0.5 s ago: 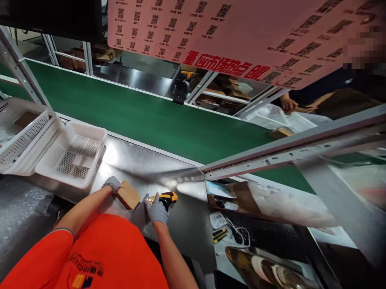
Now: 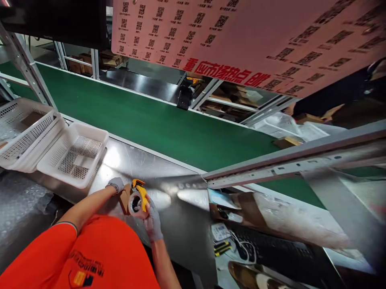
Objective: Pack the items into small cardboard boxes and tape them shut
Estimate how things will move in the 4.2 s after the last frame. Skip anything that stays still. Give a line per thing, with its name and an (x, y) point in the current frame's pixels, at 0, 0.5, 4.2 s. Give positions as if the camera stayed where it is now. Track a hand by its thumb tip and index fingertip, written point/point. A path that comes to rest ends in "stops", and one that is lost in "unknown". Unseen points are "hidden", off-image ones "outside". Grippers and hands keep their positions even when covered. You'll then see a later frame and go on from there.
small brown cardboard box: hidden (123, 197) (140, 209)
yellow tape dispenser with tape roll: (139, 200) (134, 202) (157, 219)
right hand: (146, 204)/(143, 198) (140, 207)/(138, 194) (158, 231)/(154, 218)

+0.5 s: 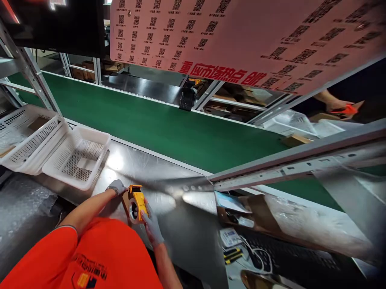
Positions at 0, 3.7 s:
small brown cardboard box: (126, 201) (142, 212)
yellow tape dispenser with tape roll: (136, 205) (159, 222)
left hand: (127, 190)/(123, 193) (140, 221)/(148, 209)
right hand: (142, 209)/(140, 198) (161, 235)/(157, 221)

